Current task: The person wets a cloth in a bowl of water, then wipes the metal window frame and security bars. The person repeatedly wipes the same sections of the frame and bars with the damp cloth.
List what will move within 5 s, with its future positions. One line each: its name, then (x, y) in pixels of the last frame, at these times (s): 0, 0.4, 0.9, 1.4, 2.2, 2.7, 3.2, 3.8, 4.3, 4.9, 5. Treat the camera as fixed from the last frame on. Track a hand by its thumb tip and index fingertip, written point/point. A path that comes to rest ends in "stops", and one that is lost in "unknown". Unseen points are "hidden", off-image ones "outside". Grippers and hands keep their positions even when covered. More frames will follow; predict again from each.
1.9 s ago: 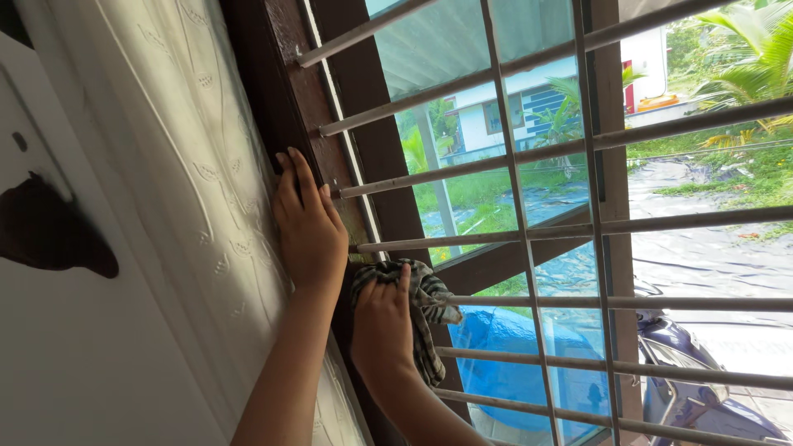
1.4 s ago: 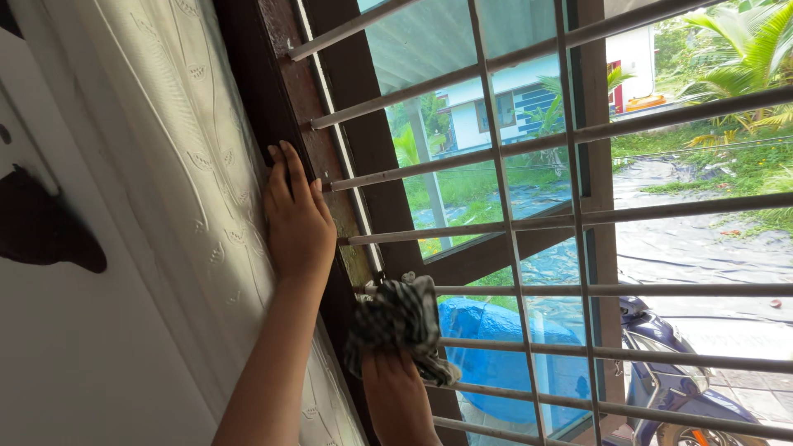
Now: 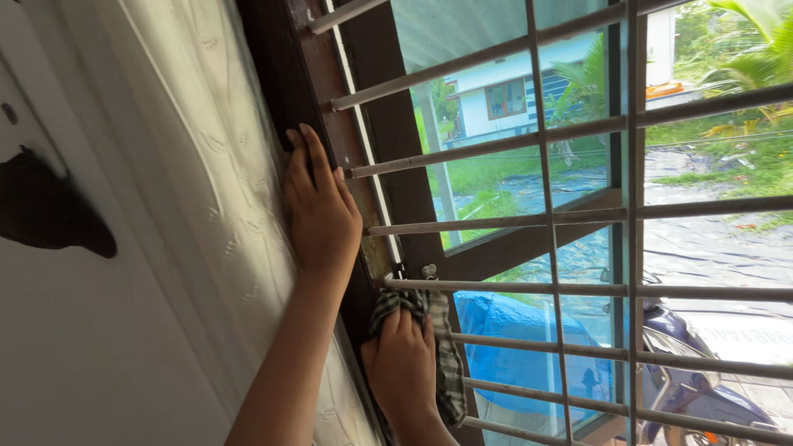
checkered cloth: (428, 328) (407, 333) outside (445, 422) (413, 341) (395, 374) (405, 360) (431, 389) (425, 392) (403, 391) (408, 403)
metal window hook latch: hidden (429, 312) (429, 312) (423, 326) (425, 307) (414, 304) (416, 309) (410, 308) stops
left hand: (337, 171)/(306, 129) (335, 171)/(304, 129) (339, 174)/(310, 132) (401, 357)/(386, 372) (398, 307)/(387, 320) (379, 326)/(369, 339) (381, 328)/(374, 340) (385, 339)/(377, 351) (380, 333)/(374, 347) (375, 339)/(372, 347) (376, 339)/(371, 349)
right hand: (375, 340)/(394, 312) (390, 354)/(394, 333) (385, 443)/(380, 431) (442, 442)/(438, 408) (373, 355)/(399, 341) (381, 417)/(394, 395) (366, 383)/(382, 367) (430, 393)/(437, 366) (421, 358)/(409, 328) (389, 440)/(398, 401) outside/(403, 403)

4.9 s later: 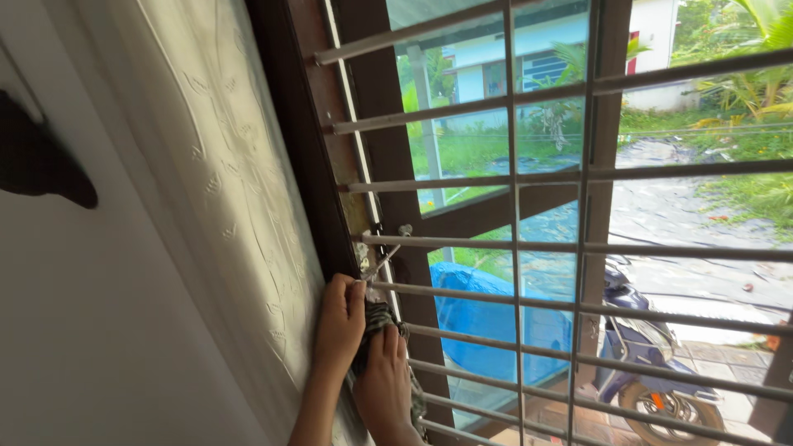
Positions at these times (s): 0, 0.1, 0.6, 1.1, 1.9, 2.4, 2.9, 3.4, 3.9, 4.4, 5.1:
checkered cloth: (382, 328) (386, 338) (414, 354) (390, 346) (392, 338) (386, 355) (388, 363) (394, 361) (397, 397) (404, 394) (392, 358)
left hand: (362, 284)/(358, 291) (363, 284)/(358, 292) (371, 297)/(362, 302) (367, 290)/(364, 302) (385, 303)/(355, 312) (384, 305)/(354, 312) (382, 307)/(353, 315) (380, 304)/(354, 312) (381, 345)/(356, 352) (387, 349)/(359, 356) (359, 331)/(353, 353)
right hand: (368, 365)/(377, 336) (372, 371)/(381, 338) (378, 312)/(389, 308) (383, 376)/(383, 359) (383, 361)/(391, 332) (372, 385)/(387, 354) (387, 347)/(395, 327) (384, 397)/(390, 367) (400, 405)/(406, 375) (407, 381)/(404, 355) (365, 375)/(376, 350)

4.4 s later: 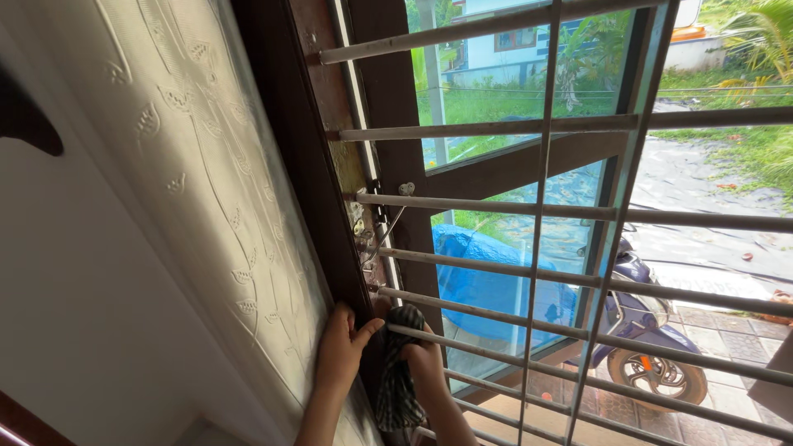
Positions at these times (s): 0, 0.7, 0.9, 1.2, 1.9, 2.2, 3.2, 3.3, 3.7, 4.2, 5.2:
checkered cloth: (399, 365) (387, 330) (389, 354) (398, 375) (401, 380) (406, 361) (405, 375) (410, 376) (418, 378) (402, 420) (413, 383)
left hand: (382, 320)/(352, 326) (351, 301)/(346, 324) (352, 310)/(345, 323) (372, 369)/(363, 380) (395, 411)/(395, 402) (399, 405)/(395, 384) (405, 387)/(397, 391) (403, 397)/(396, 399) (398, 399)/(399, 393) (402, 418)/(402, 416) (405, 393)/(398, 397)
right hand: (403, 352)/(399, 325) (357, 347)/(370, 321) (353, 379)/(363, 352) (369, 408)/(373, 375) (400, 395)/(400, 371) (407, 383)/(404, 360) (386, 394)/(398, 370) (382, 395)/(396, 370) (388, 380)/(413, 360) (382, 440)/(389, 410) (409, 396)/(410, 372)

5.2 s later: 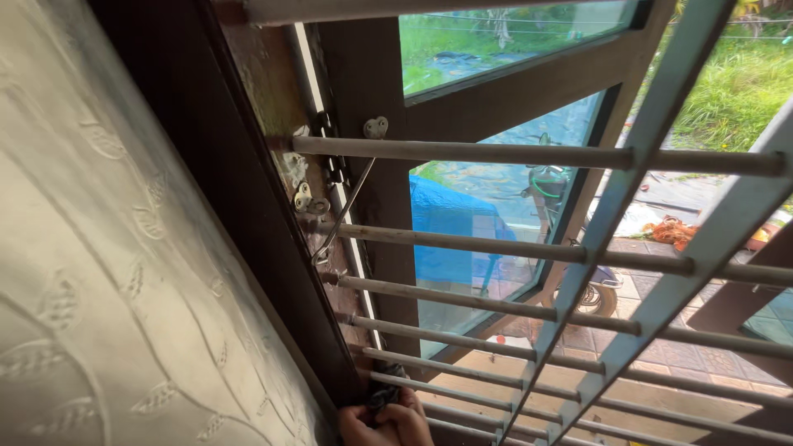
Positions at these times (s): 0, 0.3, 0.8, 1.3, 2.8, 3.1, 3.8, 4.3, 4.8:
checkered cloth: (388, 390) (378, 395) (380, 406) (380, 416) (381, 408) (369, 407) (394, 409) (396, 436) outside
left hand: (376, 401)/(367, 409) (377, 402)/(371, 413) (382, 405)/(372, 413) (372, 423)/(360, 432) (356, 425)/(359, 419) (347, 432)/(358, 424) (370, 431)/(380, 423) (380, 436)/(393, 430) (390, 434)/(403, 423)
right hand: (386, 412)/(381, 373) (379, 403)/(376, 373) outside/(362, 396) outside/(372, 408) (366, 436)/(381, 406) (355, 441)/(374, 400) (389, 430)/(404, 400) (390, 427)/(401, 390) outside/(389, 445)

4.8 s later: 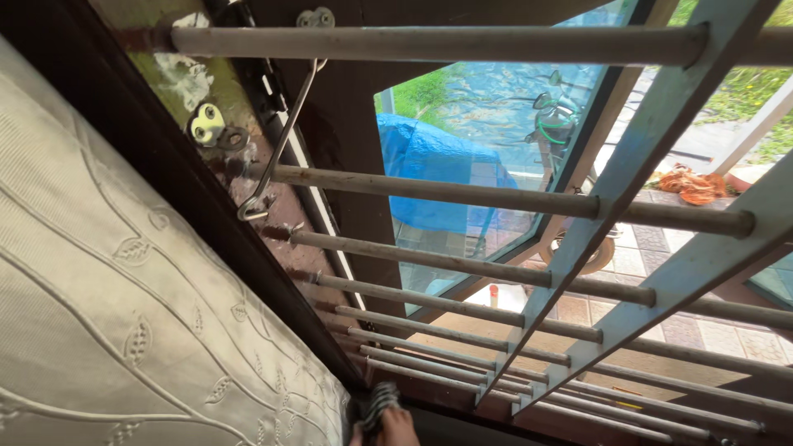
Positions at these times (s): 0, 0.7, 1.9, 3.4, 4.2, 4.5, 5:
checkered cloth: (379, 404) (400, 393) outside hidden hidden hidden hidden
left hand: (372, 392)/(387, 381) (376, 415)/(378, 407) outside unknown
right hand: (378, 424)/(371, 403) (374, 385)/(384, 365) outside unknown

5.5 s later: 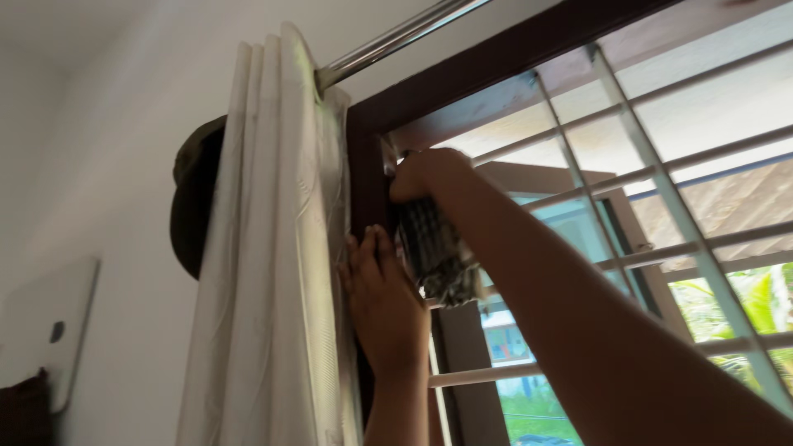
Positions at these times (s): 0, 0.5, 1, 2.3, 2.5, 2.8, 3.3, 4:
checkered cloth: (436, 248) (447, 251) (494, 231) (448, 262) (436, 274) (456, 322) (452, 292) (541, 302)
left hand: (404, 258)/(377, 231) (401, 270)/(380, 230) (396, 262)/(373, 231) (402, 273)/(385, 241) (384, 274)/(376, 245) (381, 279)/(373, 254) (389, 266)/(376, 230) (386, 261)/(373, 236)
right hand: (405, 203)/(409, 188) (406, 194)/(407, 169) (448, 189)/(465, 169) (404, 208)/(412, 174) (406, 229)/(406, 197) (422, 282)/(414, 244) (406, 246)/(417, 238) (488, 229)/(502, 217)

